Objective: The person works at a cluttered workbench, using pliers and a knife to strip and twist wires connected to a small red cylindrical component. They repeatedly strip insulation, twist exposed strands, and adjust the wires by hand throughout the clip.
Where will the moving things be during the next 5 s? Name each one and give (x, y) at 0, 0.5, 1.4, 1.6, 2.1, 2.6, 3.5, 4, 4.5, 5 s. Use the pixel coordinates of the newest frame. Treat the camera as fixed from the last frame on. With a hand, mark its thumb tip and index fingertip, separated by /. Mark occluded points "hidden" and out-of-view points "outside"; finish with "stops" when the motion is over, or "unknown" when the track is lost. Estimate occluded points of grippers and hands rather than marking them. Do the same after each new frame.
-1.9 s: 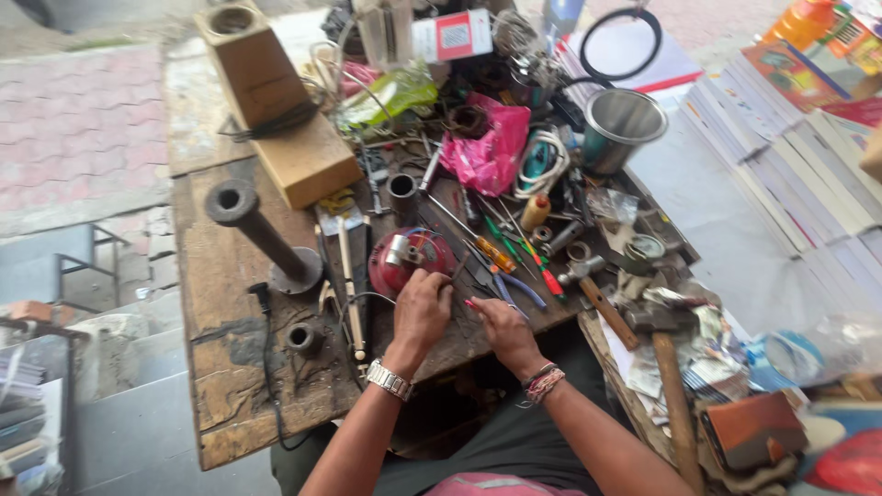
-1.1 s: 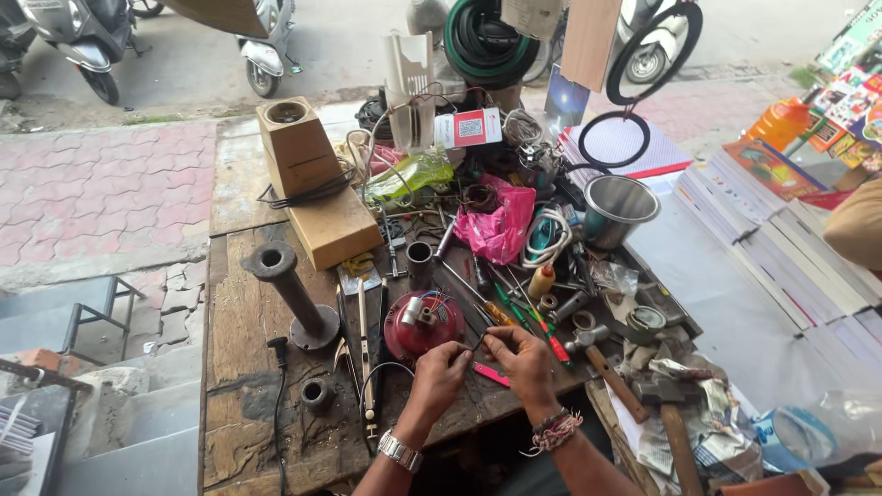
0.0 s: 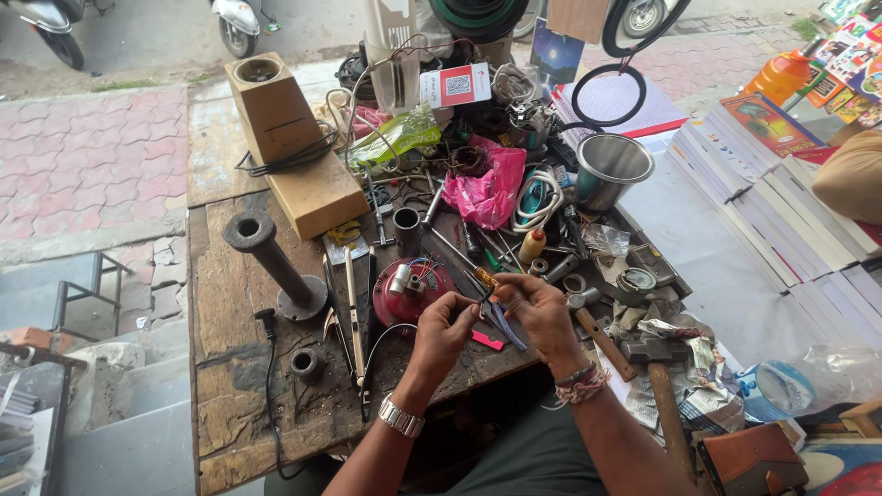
short black wire: (400, 325) (393, 315) (395, 326) (377, 327) (372, 330) (379, 337) (388, 324) stops
left hand: (478, 307)/(479, 310) (473, 305)/(475, 314) (467, 320)/(471, 333) (446, 317)/(447, 330) (443, 313)/(445, 323) (448, 318)/(447, 330) (462, 304)/(460, 310) (464, 308)/(461, 312) (469, 313)/(466, 313) (469, 314)/(466, 311)
right hand: (502, 291)/(495, 280) (478, 295)/(475, 288) (488, 319)/(488, 304) (506, 336)/(513, 317) (507, 343)/(515, 325) (511, 317)/(510, 319) (493, 338)/(480, 338) (487, 342)/(477, 340) (478, 340)/(482, 349) (475, 333)/(488, 328)

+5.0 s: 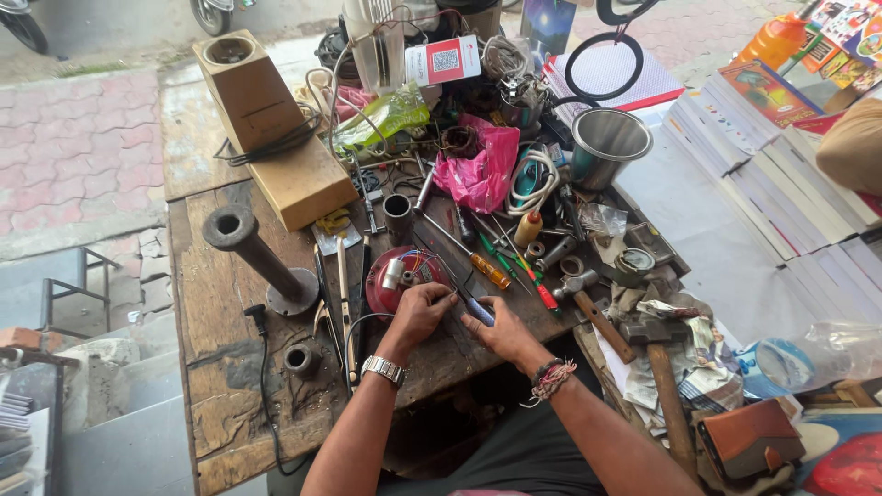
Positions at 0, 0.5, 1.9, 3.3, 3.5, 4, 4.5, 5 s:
blue-handled pliers: (473, 304) (474, 306) (471, 316) (502, 306) (508, 307) (506, 314) (511, 303) (533, 315)
right hand: (463, 317)/(478, 310) (464, 319)/(471, 332) (487, 319)/(466, 330) (517, 331)/(519, 315) (531, 337)/(521, 319) (532, 346)/(518, 318) (530, 333)/(522, 308) (462, 310)/(459, 290)

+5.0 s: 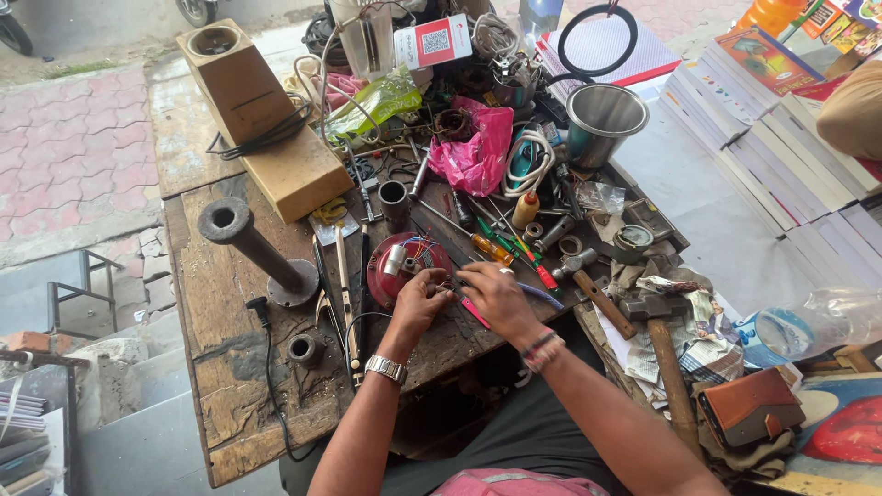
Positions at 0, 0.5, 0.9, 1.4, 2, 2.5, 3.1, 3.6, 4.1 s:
short black wire: (369, 314) (367, 317) (370, 310) (369, 309) (368, 309) (367, 308) (370, 307) (369, 310) (355, 299)
left hand: (452, 289)/(451, 269) (453, 283)/(456, 277) (459, 274)/(458, 274) (453, 270)/(453, 273) (454, 274)/(456, 279) (454, 273)/(458, 277) (456, 271)/(455, 277) (453, 276)/(450, 274) (407, 367)/(398, 347)
right hand: (462, 291)/(459, 272) (464, 270)/(474, 253) (465, 270)/(481, 249) (471, 271)/(487, 254) (448, 251)/(450, 251) (441, 269)/(440, 267) (462, 290)/(466, 281) (467, 303)/(473, 300) (489, 308)/(491, 281)

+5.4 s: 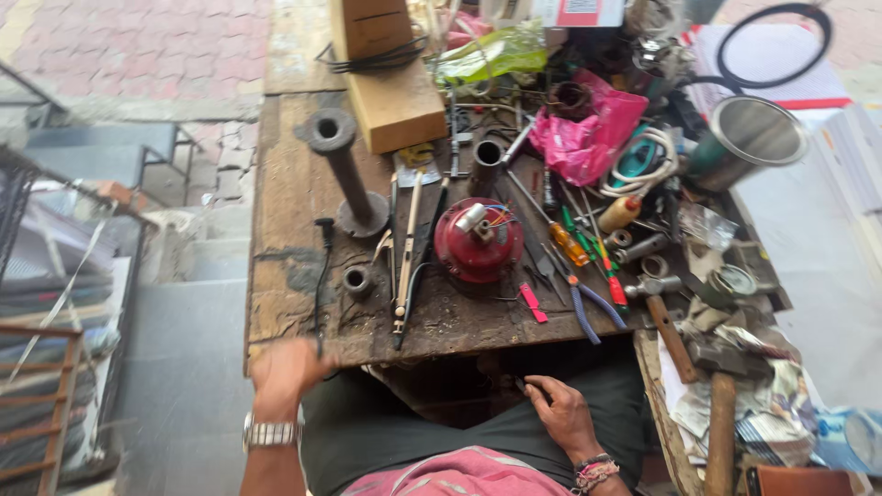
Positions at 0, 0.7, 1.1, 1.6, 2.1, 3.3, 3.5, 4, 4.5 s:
black power cord with plug: (317, 317) (359, 341) (356, 333) (302, 417) (310, 366) (305, 381) (303, 380) (298, 370) (300, 361)
left hand: (337, 355)/(309, 358) (368, 352)/(373, 364) (305, 274)/(302, 294) (326, 273)/(302, 270) (437, 344)/(442, 345) (539, 385)/(548, 395) (538, 365)/(544, 356) (509, 305)/(513, 311) (507, 271)/(510, 275)
right hand: (529, 388)/(530, 378) (415, 446)/(408, 369) (488, 467)/(476, 436) (511, 466)/(504, 453) (569, 404)/(566, 386) (567, 329)/(558, 320) (546, 332)/(539, 326) (528, 330)/(526, 324) (531, 294)/(528, 288)

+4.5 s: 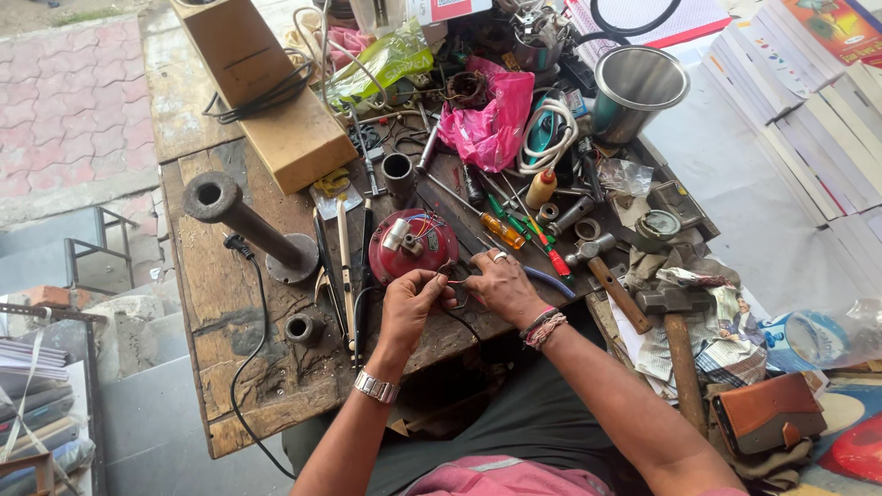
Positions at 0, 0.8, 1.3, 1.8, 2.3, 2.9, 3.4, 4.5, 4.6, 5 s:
black power cord with plug: (251, 433) (233, 446) (230, 457) stops
short black wire: (368, 288) (371, 299) (369, 304) (371, 306) (373, 306) (371, 304) (369, 283) stops
left hand: (440, 277)/(445, 280) (442, 268)/(445, 273) (443, 272)/(444, 268) (454, 278)/(460, 274) (455, 286)/(452, 264) (453, 281)/(453, 279) (455, 291)/(454, 280) (452, 291)/(450, 278) (449, 287)/(446, 276) (456, 288)/(454, 274)
right hand: (472, 290)/(469, 286) (463, 277)/(461, 266) (462, 287)/(458, 276) (467, 287)/(461, 278) (467, 290)/(465, 279) (461, 288)/(463, 279) (473, 286)/(474, 280) (474, 286)/(466, 278) (475, 287)/(471, 268) (466, 285)/(467, 278)

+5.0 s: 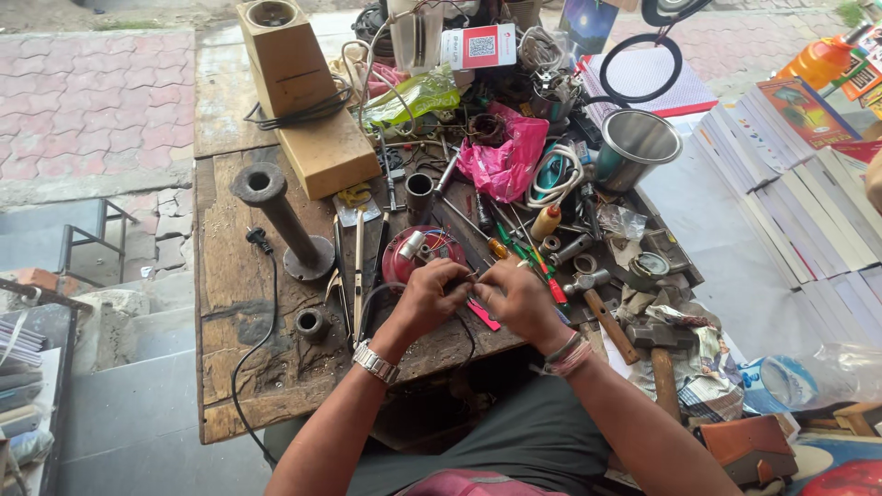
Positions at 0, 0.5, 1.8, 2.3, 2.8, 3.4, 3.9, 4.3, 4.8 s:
black power cord with plug: (245, 422) (241, 412) (239, 408) (245, 397) (245, 392) (245, 401) (244, 389) (234, 393) (237, 393)
short black wire: (386, 285) (379, 289) (383, 290) (380, 283) (374, 273) stops
left hand: (470, 288)/(469, 276) (465, 278)/(465, 271) (469, 279)/(468, 272) (468, 258)/(467, 255) (466, 256)/(463, 251) (464, 260)/(461, 251) (464, 263)/(464, 255) (459, 269)/(457, 260) (462, 271)/(461, 260)
right hand: (478, 288)/(479, 283) (480, 288)/(473, 268) (482, 282)/(484, 273) (483, 263)/(482, 247) (480, 264)/(485, 246) (482, 259)/(483, 249) (469, 262)/(478, 266) (472, 272)/(468, 262) (476, 273)/(475, 262)

